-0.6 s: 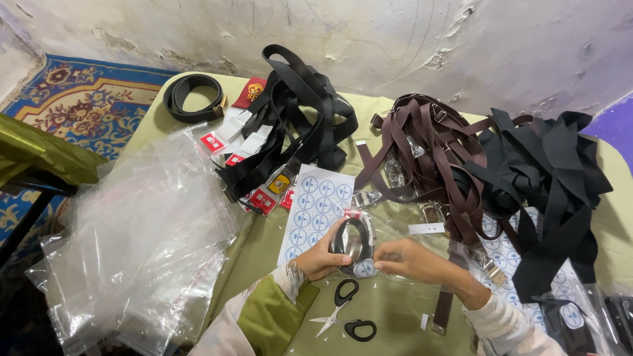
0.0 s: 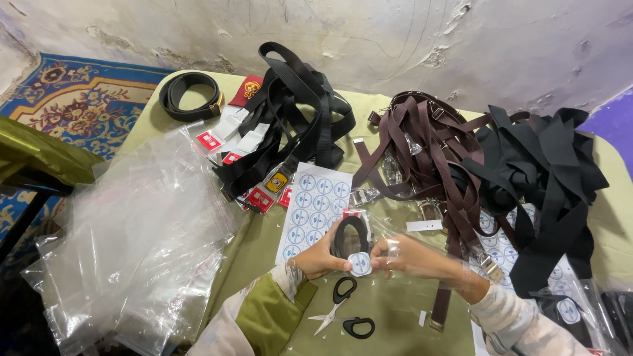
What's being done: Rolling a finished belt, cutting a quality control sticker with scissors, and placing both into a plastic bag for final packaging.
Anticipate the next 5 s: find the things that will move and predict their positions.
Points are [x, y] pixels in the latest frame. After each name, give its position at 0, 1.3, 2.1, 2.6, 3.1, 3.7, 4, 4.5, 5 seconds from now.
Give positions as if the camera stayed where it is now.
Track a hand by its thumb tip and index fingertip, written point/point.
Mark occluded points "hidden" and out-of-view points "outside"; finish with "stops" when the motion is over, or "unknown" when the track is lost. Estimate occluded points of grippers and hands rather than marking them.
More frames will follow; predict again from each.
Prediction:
rolled black belt with silver buckle: [350, 238] [353, 239] [353, 238] [344, 235] [330, 222] [370, 238] [367, 251] [365, 253] [366, 256]
clear plastic bag: [401, 251] [406, 251] [401, 249] [395, 237] [381, 205] [388, 192] [376, 210] [376, 214] [378, 217]
round blue and white sticker: [360, 264] [357, 264] [355, 264] [350, 258] [341, 242] [392, 242] [388, 252] [378, 256] hidden
left hand: [352, 270]/[354, 219] [356, 259]/[355, 221] [355, 259]/[353, 216] [349, 256]/[350, 219] [336, 245]/[335, 205] [316, 224]/[337, 200] [347, 234]/[341, 232] [340, 228]/[339, 214] [337, 235]/[338, 231]
right hand: [372, 263]/[373, 265] [392, 264]/[366, 261] [392, 262]/[368, 260] [418, 244]/[391, 236] [376, 255]/[371, 238] [417, 220]/[417, 219] [407, 226]/[407, 226] [409, 226]/[403, 228] [407, 232]/[402, 232]

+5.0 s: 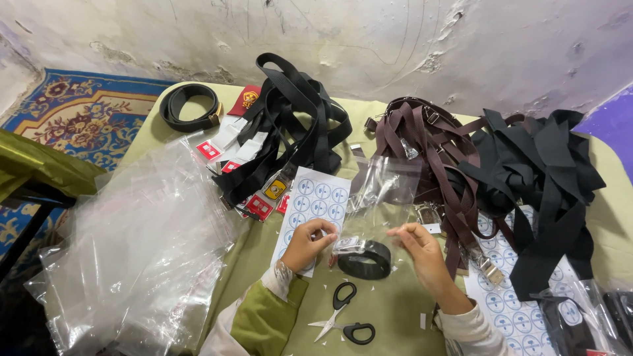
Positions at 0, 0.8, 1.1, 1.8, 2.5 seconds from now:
rolled black belt with silver buckle: [363, 259] [362, 250] [362, 251] [373, 271] [377, 264]
clear plastic bag: [374, 220] [366, 227] [366, 228] [371, 263] [377, 256]
left hand: [334, 239]/[335, 235] [330, 232]/[322, 223] [327, 232]/[307, 212] [333, 242]/[337, 242] [351, 269]/[362, 257]
right hand: [402, 234]/[398, 234] [405, 235]/[398, 225] [397, 241]/[400, 224] [408, 251]/[410, 249] [419, 256]/[399, 231]

